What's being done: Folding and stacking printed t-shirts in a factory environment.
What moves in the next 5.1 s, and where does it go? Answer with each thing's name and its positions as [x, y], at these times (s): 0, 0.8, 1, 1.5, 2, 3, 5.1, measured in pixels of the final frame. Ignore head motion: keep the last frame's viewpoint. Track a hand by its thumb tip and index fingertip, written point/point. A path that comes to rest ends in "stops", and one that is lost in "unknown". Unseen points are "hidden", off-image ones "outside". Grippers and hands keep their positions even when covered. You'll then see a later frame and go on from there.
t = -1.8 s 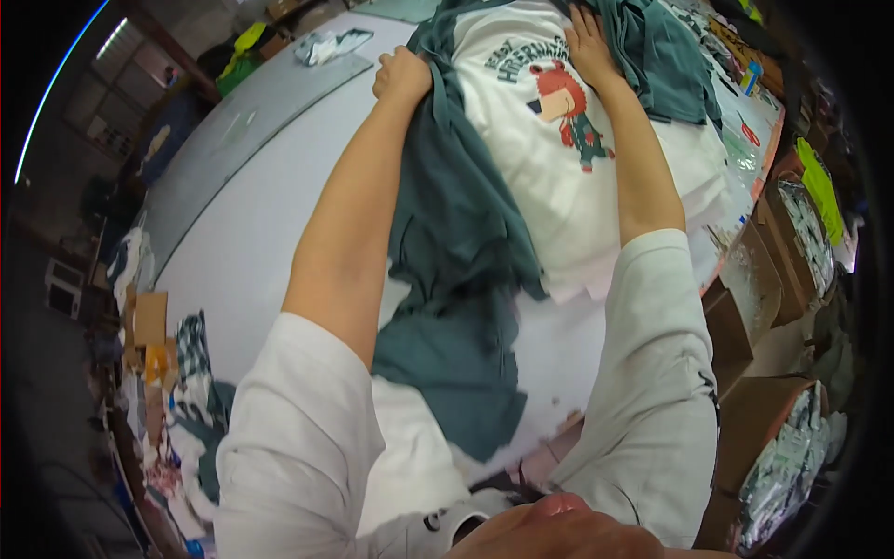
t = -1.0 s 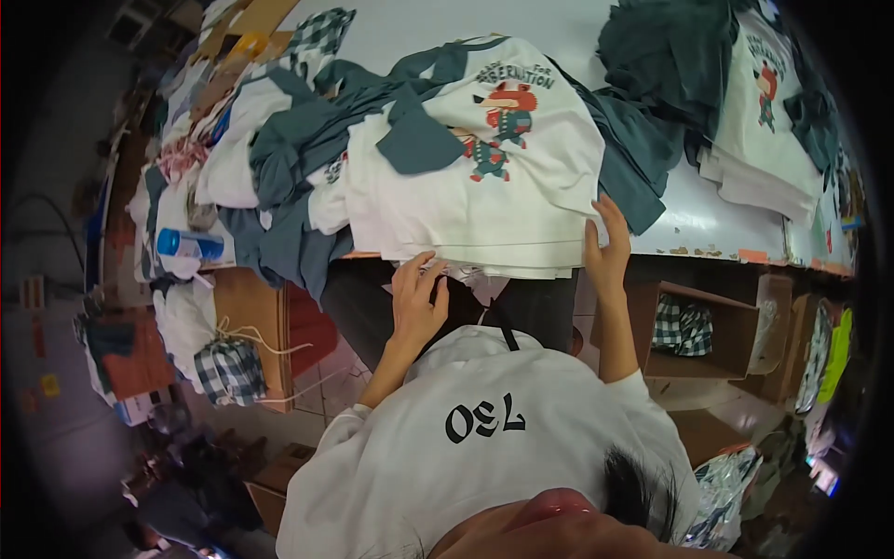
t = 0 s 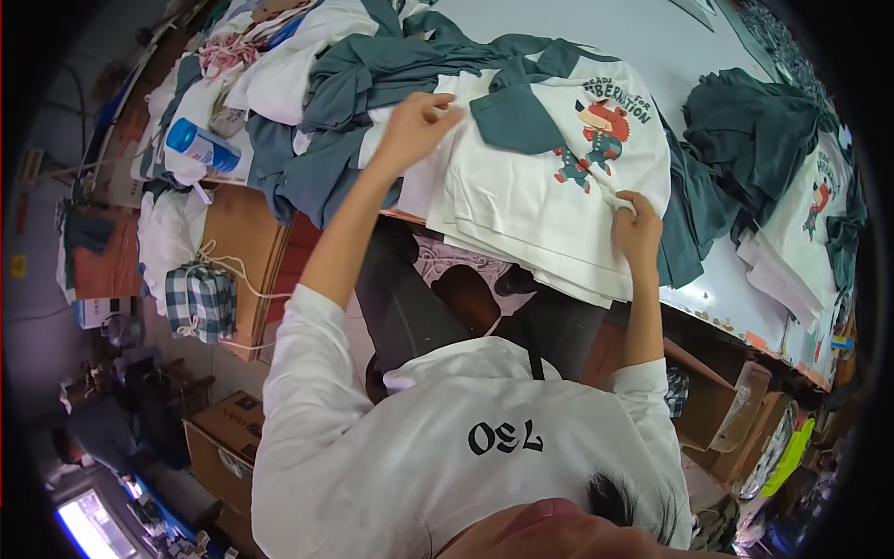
white bear-print shirt with green sleeves: [559, 161] [546, 159] [559, 162] [554, 161] [561, 159] [566, 160] [554, 191]
left hand: [455, 108]/[448, 97] [464, 257]/[455, 252] [501, 268]/[511, 252] [483, 254]/[479, 251] [333, 32]/[321, 31] [407, 125]/[422, 117] [474, 489]/[474, 477]
right hand: [630, 208]/[624, 192] [522, 150]/[524, 127] [491, 118]/[497, 108] [479, 278]/[483, 275] [614, 230]/[628, 201] [629, 258]/[626, 238] [627, 310]/[618, 325]

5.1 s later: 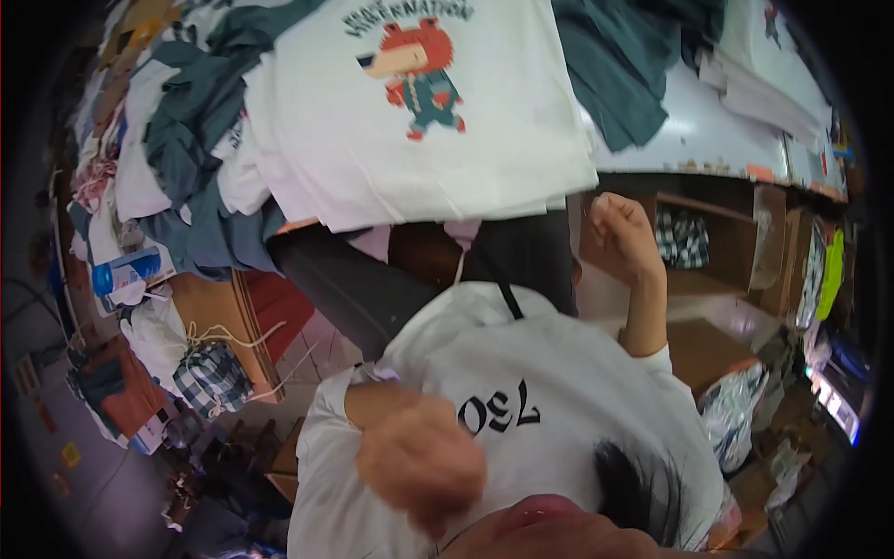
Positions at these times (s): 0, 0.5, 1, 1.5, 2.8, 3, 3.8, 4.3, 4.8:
white bear-print shirt with green sleeves: [426, 91] [426, 91] [426, 91] [426, 91] [436, 103] [438, 117] [462, 162] [433, 44] [470, 72]
left hand: [441, 506]/[447, 485] [385, 238]/[380, 228] [282, 287]/[272, 274] [315, 236]/[311, 224] [421, 210]/[422, 195] [410, 202]/[407, 191] [345, 145]/[357, 141] [171, 101]/[189, 38] [310, 86]/[336, 21]
right hand: [593, 195]/[590, 214] [579, 237]/[576, 216] [569, 199]/[573, 189] [434, 228]/[429, 215] [540, 196]/[542, 183] [542, 186]/[542, 176] [564, 80]/[569, 80] unknown

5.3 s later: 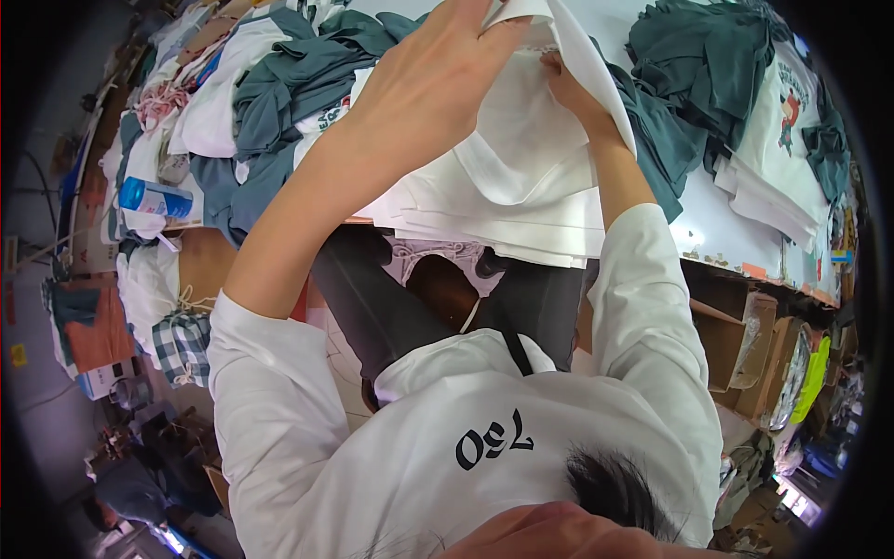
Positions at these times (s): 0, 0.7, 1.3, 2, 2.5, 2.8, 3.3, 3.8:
white bear-print shirt with green sleeves: [524, 119] [507, 113] [504, 113] [508, 134] [519, 125] [506, 126] [483, 83] [488, 25]
left hand: [476, 62]/[520, 25] [402, 91]/[459, 23] [400, 129]/[456, 37] [420, 141]/[496, 85] [412, 58]/[527, 2] [344, 179]/[382, 165] [336, 54]/[318, 48] [376, 55]/[374, 45]
right hand: [548, 67]/[542, 55] [536, 53]/[532, 38] [451, 174]/[445, 151] [606, 207]/[590, 186] [609, 146]/[626, 136] [637, 240]/[656, 213] [641, 54]/[648, 66] [560, 87]/[555, 54]

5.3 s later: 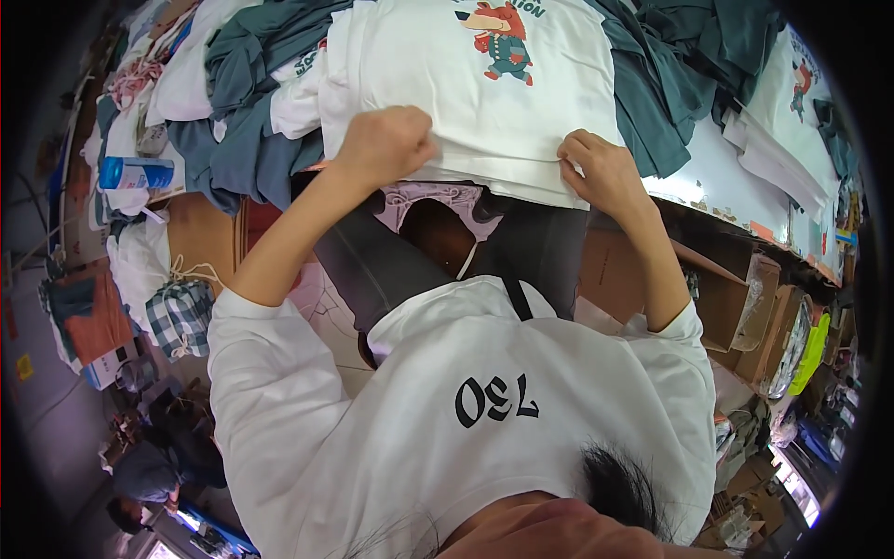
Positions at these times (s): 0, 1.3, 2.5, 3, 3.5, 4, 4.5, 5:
white bear-print shirt with green sleeves: [496, 77] [517, 68] [519, 95] [528, 92] [533, 61] [495, 52] [509, 43] outside
left hand: [421, 139]/[421, 129] [369, 39]/outside [529, 55]/[571, 20] [524, 57]/[567, 18] [417, 54]/outside [340, 51]/outside [339, 175]/[343, 147] outside
right hand: [566, 160]/[568, 154] [688, 37]/[688, 28] [606, 87]/[605, 82] [599, 87]/[600, 86] [511, 244]/[514, 237] [529, 104]/[570, 91] [670, 140]/[668, 127] outside

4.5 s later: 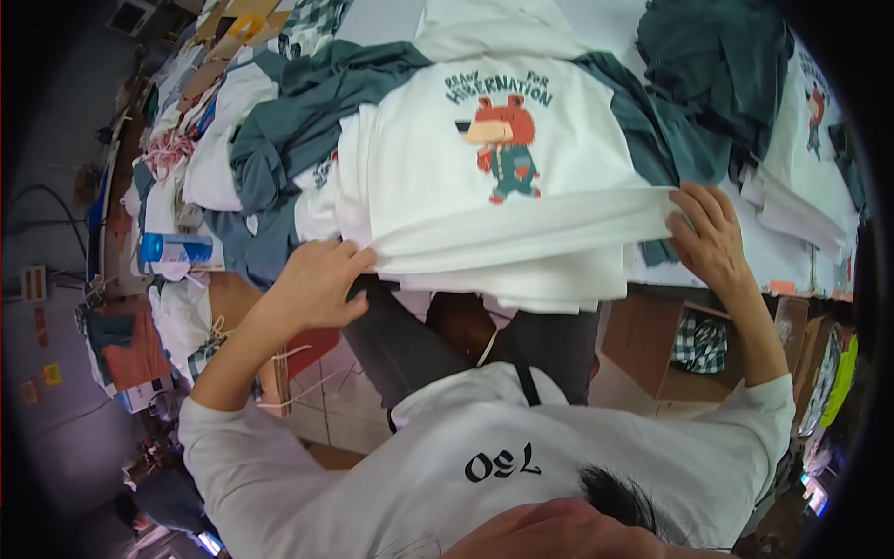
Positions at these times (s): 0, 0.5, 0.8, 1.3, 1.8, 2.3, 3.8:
white bear-print shirt with green sleeves: [503, 168] [464, 18] [471, 35] hidden hidden hidden hidden
white bear-print shirt with green sleeves: hidden [499, 188] [499, 188] [507, 187] [504, 189] [507, 188] [495, 219]
left hand: [359, 286]/[361, 259] outside [432, 183]/[445, 156] [451, 286]/[454, 278] [453, 274]/[456, 263] [427, 229]/[437, 225] [369, 221]/[384, 183]
right hand: [680, 227]/[677, 216] outside [596, 87]/[596, 65] [555, 303]/[557, 282] [558, 295]/[557, 284] [584, 242]/[582, 233] [693, 226]/[677, 181]

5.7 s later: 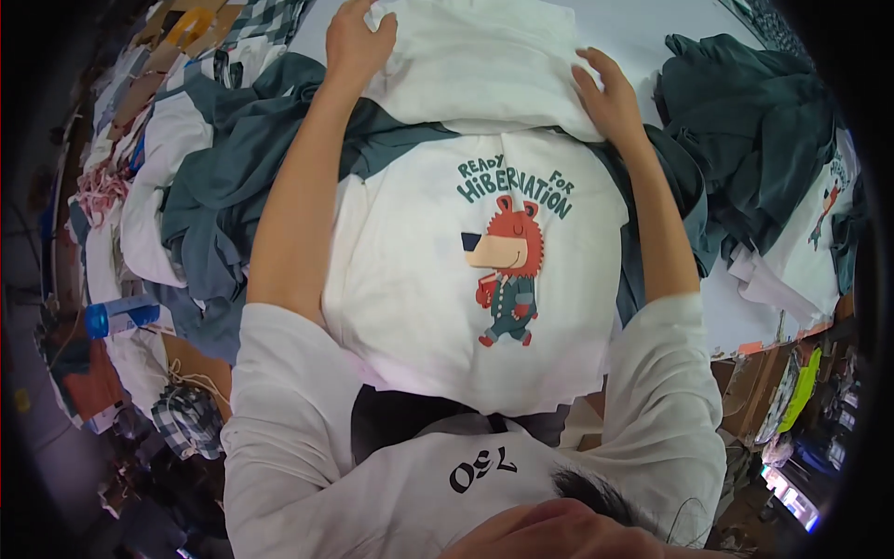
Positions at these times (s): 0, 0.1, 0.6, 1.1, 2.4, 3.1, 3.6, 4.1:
white bear-print shirt with green sleeves: [496, 273] [496, 273] [495, 254] [497, 246] [523, 332] [493, 263] [524, 42] [500, 59]
left hand: [405, 25]/[391, 1] [423, 76]/[420, 45] [411, 367]/[422, 354] [410, 350]/[414, 342] [315, 425]/[370, 409] [303, 362]/[323, 345] outside [424, 41]/[423, 10]
right hand: [583, 77]/[588, 56] [586, 162]/[590, 128] [540, 381]/[546, 362] [557, 363]/[557, 355] [725, 323]/[732, 317] [651, 353]/[636, 326] outside [569, 89]/[571, 75]

